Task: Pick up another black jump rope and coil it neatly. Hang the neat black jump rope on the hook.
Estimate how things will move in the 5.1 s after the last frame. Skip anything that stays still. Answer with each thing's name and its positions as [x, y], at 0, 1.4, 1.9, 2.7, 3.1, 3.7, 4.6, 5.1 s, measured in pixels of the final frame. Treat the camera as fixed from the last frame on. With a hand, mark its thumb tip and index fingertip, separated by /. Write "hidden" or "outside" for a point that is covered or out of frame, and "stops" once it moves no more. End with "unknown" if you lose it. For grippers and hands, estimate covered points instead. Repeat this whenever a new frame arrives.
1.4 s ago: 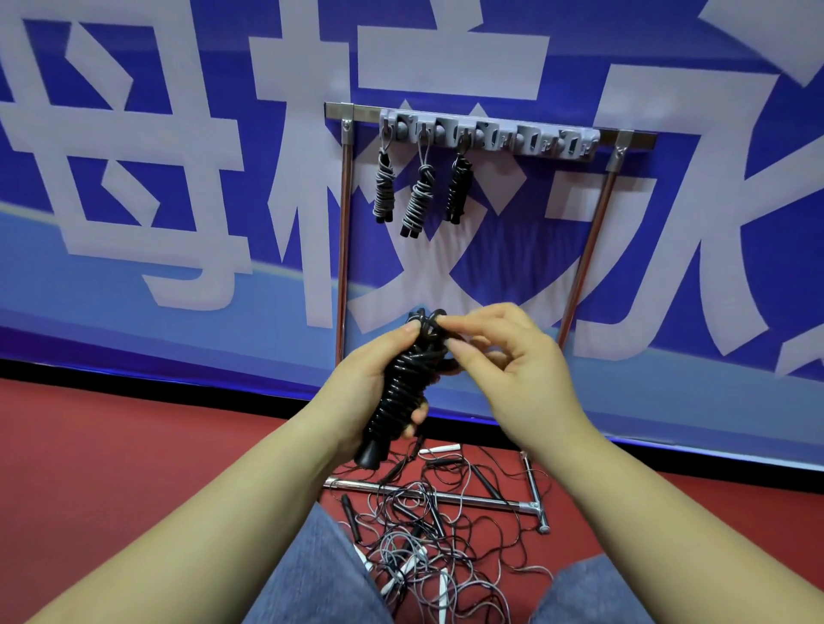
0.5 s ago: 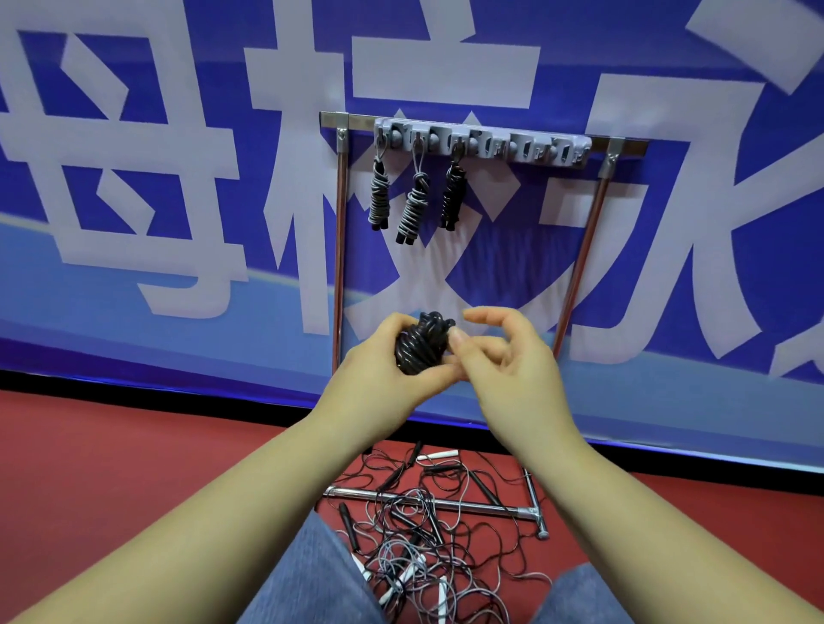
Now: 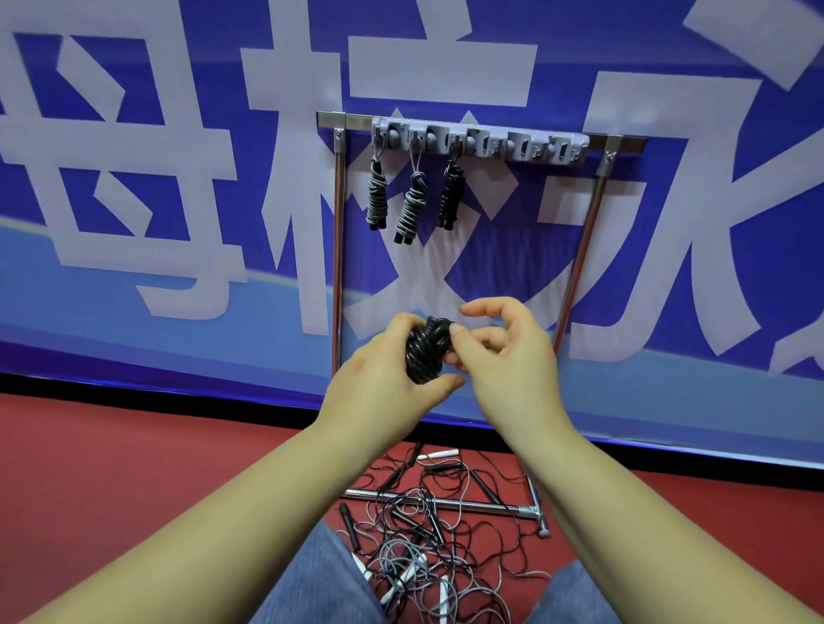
black jump rope: [426, 349] [433, 324] [485, 256] [502, 203] [491, 223] [489, 195] stops
left hand: [464, 374]/[435, 335] [468, 327]/[452, 287] [498, 173]/[486, 177] [489, 136]/[490, 144] [489, 160]/[487, 166] [481, 172]/[487, 157] [435, 366]/[433, 340] [417, 459]/[412, 442]
right hand: [452, 325]/[458, 314] [499, 263]/[491, 276] [498, 142]/[498, 149] [506, 124]/[507, 135] [502, 143]/[503, 149] [489, 184]/[487, 157] [438, 378]/[441, 348] [442, 461]/[447, 439]

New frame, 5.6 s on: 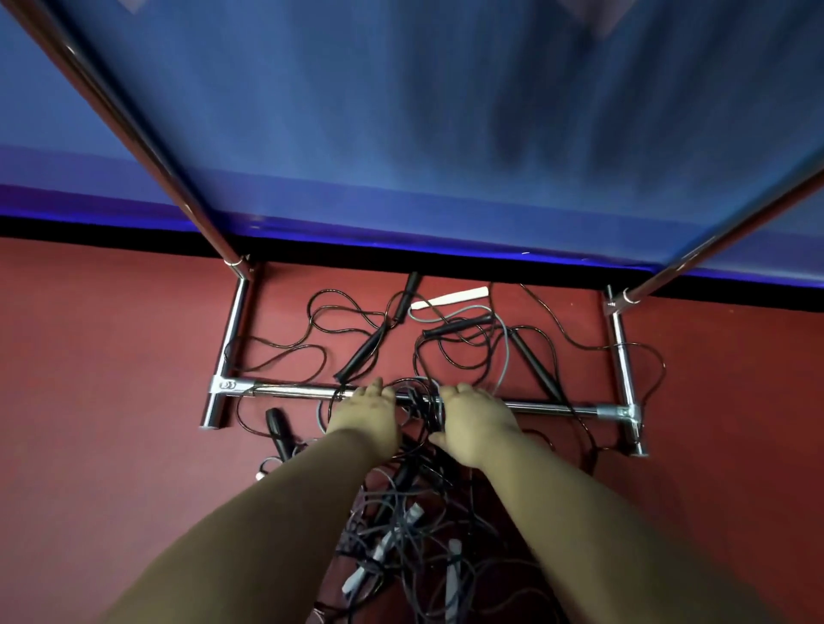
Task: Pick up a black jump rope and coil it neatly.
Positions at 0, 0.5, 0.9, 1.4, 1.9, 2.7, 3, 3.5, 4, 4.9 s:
black jump rope: [421, 431] [405, 422] [421, 424] outside hidden hidden hidden hidden hidden hidden
left hand: [391, 420]/[390, 377] [393, 411]/[392, 377] [398, 409]/[397, 398] [454, 447]/[453, 489] unknown
right hand: [429, 430]/[441, 386] [426, 400]/[423, 379] [439, 400]/[444, 397] [533, 510]/[569, 552] unknown

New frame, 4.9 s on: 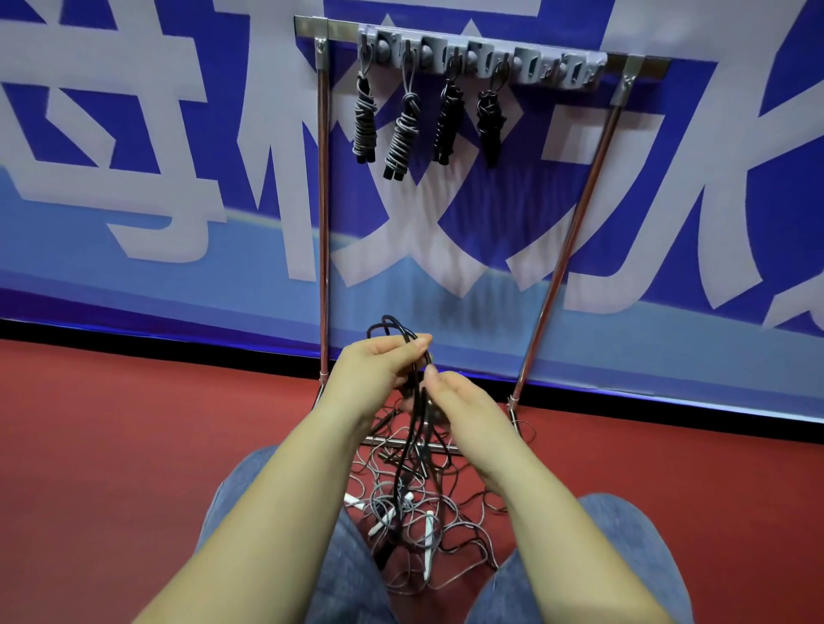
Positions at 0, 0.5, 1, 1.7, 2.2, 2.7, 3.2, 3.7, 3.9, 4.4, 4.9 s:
black jump rope: [417, 405] [418, 381] [413, 376] [431, 391] [457, 411] [452, 417] [452, 397] [480, 393] [454, 410] [463, 398] [479, 350]
left hand: [426, 341]/[435, 344] [383, 288]/[393, 287] [409, 288]/[422, 287] [357, 283]/[365, 282] [392, 334]/[425, 364] [461, 389]/[471, 395] [431, 326]/[442, 348] [429, 404]/[434, 411] [412, 363]/[417, 368] [418, 335]/[433, 336] [418, 408]/[425, 416]
right hand: [416, 365]/[405, 392] [475, 426]/[468, 433] [410, 376]/[407, 375] [433, 398]/[417, 411] [459, 343]/[443, 351] [475, 304]/[446, 320] [430, 402]/[430, 407] [467, 364]/[463, 365] [435, 424]/[434, 409] [443, 398]/[450, 399] [477, 302]/[474, 307]

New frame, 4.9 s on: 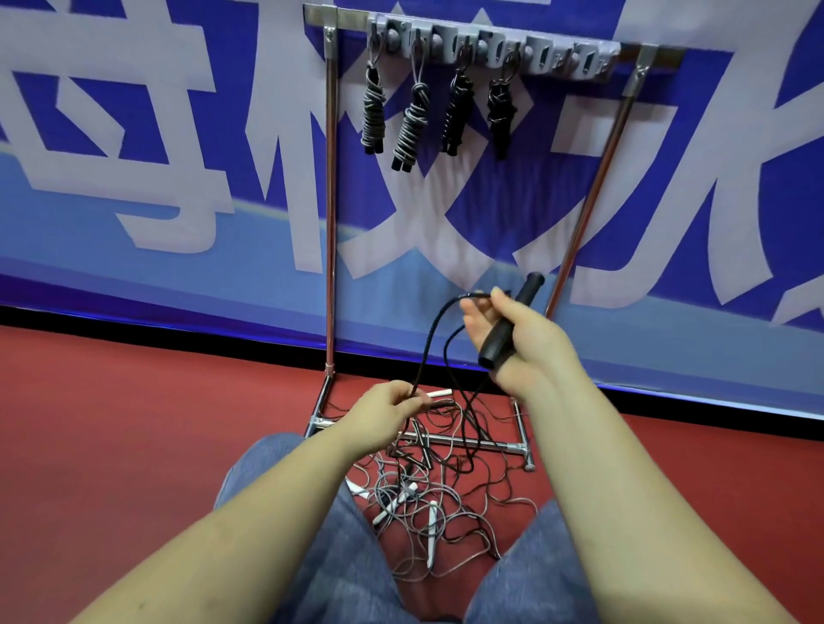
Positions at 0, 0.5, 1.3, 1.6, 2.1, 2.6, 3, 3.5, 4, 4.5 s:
black jump rope: [487, 341] [451, 396] [473, 388] [489, 357] [466, 396] [482, 397] [494, 378] [470, 413] [470, 392] [448, 421]
left hand: [425, 398]/[432, 406] [402, 344]/[417, 343] [424, 338]/[435, 349] [434, 375]/[451, 405] [436, 330]/[447, 328] [437, 368]/[459, 380] [451, 399]/[461, 408] [415, 332]/[428, 333] [426, 398]/[436, 405] [403, 338]/[421, 343]
right hand: [486, 293]/[483, 299] [431, 414]/[434, 402] [458, 368]/[456, 369] [489, 312]/[484, 314] [449, 403]/[449, 388] [468, 362]/[466, 361] [489, 333]/[488, 332] [452, 395]/[451, 384] [482, 320]/[473, 317] [427, 402]/[422, 401]

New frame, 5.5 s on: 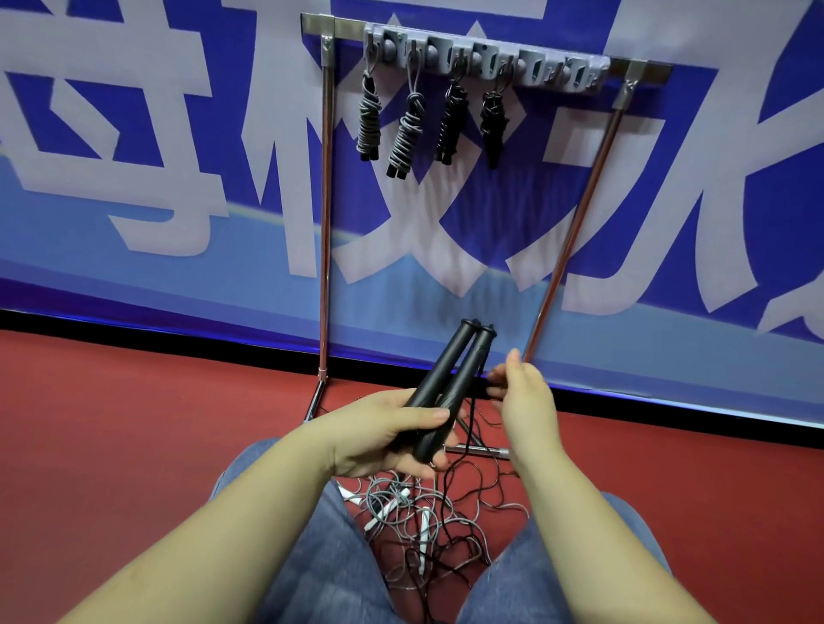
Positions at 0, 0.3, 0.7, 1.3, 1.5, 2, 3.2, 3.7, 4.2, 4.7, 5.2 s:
black jump rope: [449, 390] [444, 391] [438, 377] [361, 320] [353, 346] [416, 377] [441, 365] [453, 329] [438, 341] [435, 354] [416, 407]
left hand: [454, 416]/[465, 414] [445, 417]/[462, 419] [460, 403]/[459, 400] [381, 315]/[382, 324] [351, 372]/[340, 367] [392, 412]/[419, 425] [425, 380]/[464, 401] [420, 333]/[403, 326] [395, 303]/[404, 300] [389, 299]/[403, 324] [396, 353]/[392, 371]
right hand: [514, 347]/[485, 366] [489, 336]/[465, 352] [492, 325]/[470, 347] [425, 401]/[426, 442] [415, 390]/[439, 421] [436, 344]/[427, 344] [436, 318]/[424, 334] [468, 285]/[449, 301] [441, 302]/[438, 369] [383, 396]/[392, 405] [396, 364]/[401, 355]

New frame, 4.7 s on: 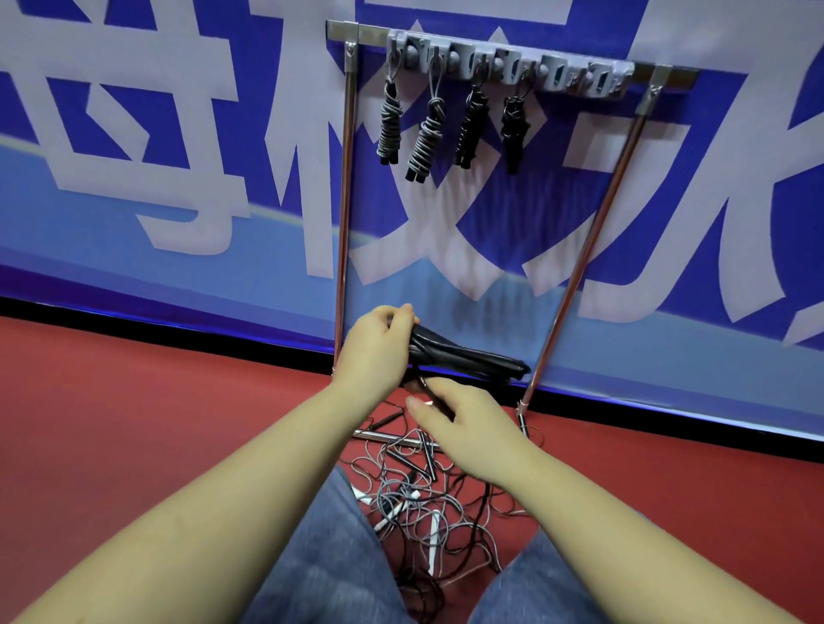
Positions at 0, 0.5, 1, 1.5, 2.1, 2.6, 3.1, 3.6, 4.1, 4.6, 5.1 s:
black jump rope: [453, 358] [433, 410] [471, 407] [452, 347] [423, 381] [450, 422] [450, 394] [420, 417] [462, 432] [450, 369] [421, 398]
left hand: [408, 302]/[421, 327] [413, 355]/[409, 373] [438, 353]/[425, 390] [409, 334]/[417, 360] [401, 338]/[398, 354] [427, 365]/[421, 395] [405, 354]/[405, 385] [389, 367]/[386, 381] [433, 358]/[436, 386] [394, 335]/[396, 366] [395, 340]/[391, 354]
right hand: [401, 398]/[409, 406] [414, 366]/[419, 357] unknown

